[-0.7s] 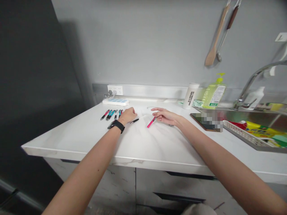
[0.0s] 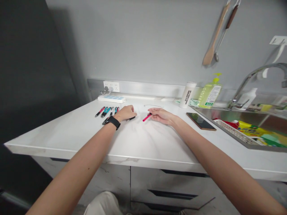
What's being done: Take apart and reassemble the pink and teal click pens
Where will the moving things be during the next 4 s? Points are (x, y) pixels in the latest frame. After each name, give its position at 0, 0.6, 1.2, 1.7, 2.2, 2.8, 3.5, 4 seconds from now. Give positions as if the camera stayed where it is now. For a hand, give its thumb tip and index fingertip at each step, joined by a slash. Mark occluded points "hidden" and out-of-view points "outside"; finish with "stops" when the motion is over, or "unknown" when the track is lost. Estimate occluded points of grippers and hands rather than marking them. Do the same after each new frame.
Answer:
pink pen barrel with black clicker: (147, 117) (142, 120) stops
black pen grip section: (132, 118) (135, 115) (135, 113) (135, 113) (134, 112) (131, 118) hidden hidden
thin white ink refill: hidden hidden (156, 104) (146, 109) (138, 115) stops
left hand: (134, 115)/(134, 113) (139, 113)/(137, 110) (140, 113)/(138, 108) (136, 116)/(138, 113) (136, 114)/(138, 110) (132, 115)/(135, 113) (136, 115)/(139, 115) (132, 116)/(134, 113)
right hand: (150, 114)/(149, 111) (146, 116)/(144, 116) (153, 106)/(152, 105) (151, 109)/(147, 111) (153, 116)/(149, 117) (150, 116)/(146, 117) stops

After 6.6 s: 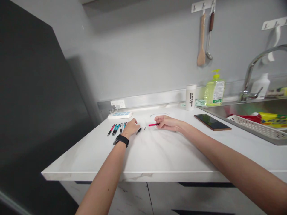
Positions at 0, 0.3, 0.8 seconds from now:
right hand: (158, 128)/(155, 121) (156, 127)/(157, 122) (154, 123)/(154, 121)

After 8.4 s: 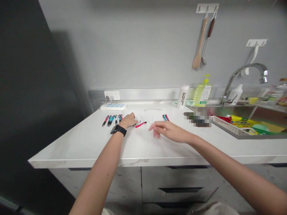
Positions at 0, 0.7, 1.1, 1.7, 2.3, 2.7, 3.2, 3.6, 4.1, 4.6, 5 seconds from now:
pink pen barrel with black clicker: (141, 124) (141, 124) (141, 124) (141, 124) (141, 124) (141, 124) (141, 124) (141, 124) (141, 124) (145, 117) (145, 115)
black pen grip section: (135, 125) (137, 119) (138, 119) (139, 119) (141, 118) (141, 116) (134, 124) stops
thin white ink refill: (140, 120) hidden hidden (143, 120) (143, 117) (143, 113) (144, 113) (145, 114) (146, 114) (138, 116) (140, 110)
left hand: (136, 122)/(135, 118) (134, 121)/(136, 120) (135, 121)/(138, 120) (137, 120)/(139, 120) (138, 119)/(140, 119) (140, 119)/(141, 116) (135, 122)/(135, 120) (143, 125)/(143, 125) (146, 117)/(145, 116) (143, 112)/(141, 111) (142, 111)/(140, 110)

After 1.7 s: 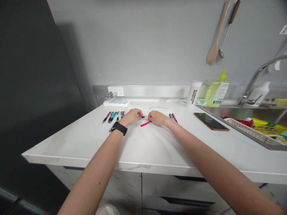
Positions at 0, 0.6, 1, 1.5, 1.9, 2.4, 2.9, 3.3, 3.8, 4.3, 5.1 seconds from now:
pink pen barrel with black clicker: (146, 124) (146, 124) (146, 124) (146, 124) (146, 124) (146, 124) (149, 115) (149, 113) (149, 112) (149, 122) (149, 122)
black pen grip section: (143, 117) (144, 116) (145, 114) (137, 123) (137, 122) (138, 121) (138, 121) (138, 121) (138, 121) (140, 119) (144, 114)
thin white ink refill: (147, 119) (147, 115) (147, 111) (149, 111) (149, 111) (151, 112) (142, 113) (144, 107) hidden hidden (149, 113)
left hand: (140, 118)/(143, 118) (141, 117)/(144, 117) (143, 117)/(145, 114) (138, 120)/(138, 117) (147, 124)/(146, 124) (150, 115)/(149, 115) (147, 110)/(145, 108) (145, 108)/(144, 107) (144, 110)/(143, 106) (137, 121)/(139, 117) (141, 116)/(143, 115)
right hand: (150, 118)/(148, 120) (149, 113)/(147, 114) (148, 113)/(145, 111) (156, 118)/(153, 117) (156, 119)/(152, 119) (149, 115)/(149, 111) (152, 117)/(149, 117) (150, 115)/(148, 116) (151, 115)/(148, 114) (155, 116)/(154, 116) (157, 113)/(151, 112)

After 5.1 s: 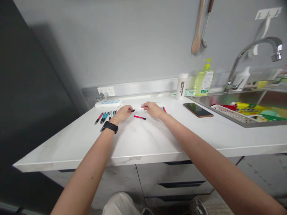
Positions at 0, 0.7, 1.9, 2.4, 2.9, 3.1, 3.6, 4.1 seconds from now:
pink pen barrel with black clicker: (140, 118) (140, 118) (144, 107) (144, 106) (142, 107) (145, 102) (146, 99) (149, 96)
black pen grip section: (133, 111) (135, 111) (129, 112) (131, 112) (136, 110) (140, 109) (143, 110) (144, 107)
left hand: (131, 113)/(133, 112) (135, 113)/(137, 113) (126, 115)/(130, 112) (127, 115)/(131, 112) (136, 113)/(138, 111) (140, 113)/(141, 111) (144, 116)/(143, 113) (144, 113)/(144, 112)
right hand: (146, 108)/(141, 108) (144, 108)/(140, 109) (149, 107)/(145, 107) (149, 106)/(145, 105) (147, 104)/(143, 102) (148, 99)/(149, 94) (148, 96)/(150, 91) (150, 94)/(151, 90)

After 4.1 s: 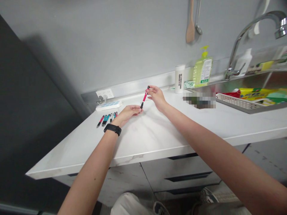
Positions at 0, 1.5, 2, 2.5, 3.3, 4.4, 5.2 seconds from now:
pink pen barrel with black clicker: (146, 94) (143, 100) (143, 99) (143, 98) (144, 97) (157, 108) (157, 108)
black pen grip section: (142, 105) (142, 110) (142, 109) (142, 109) (141, 107) (160, 112) (160, 112)
left hand: (143, 111)/(143, 110) (146, 115)/(144, 113) (145, 114)/(144, 112) (145, 114)/(143, 112) (143, 111)/(143, 109) (117, 117)/(114, 118) (118, 118)/(115, 117)
right hand: (147, 91)/(148, 87) (141, 96)/(142, 98) (140, 98)/(141, 101) (139, 100)/(141, 103) (139, 100)/(144, 102) (161, 101)/(159, 101) (158, 103)/(155, 104)

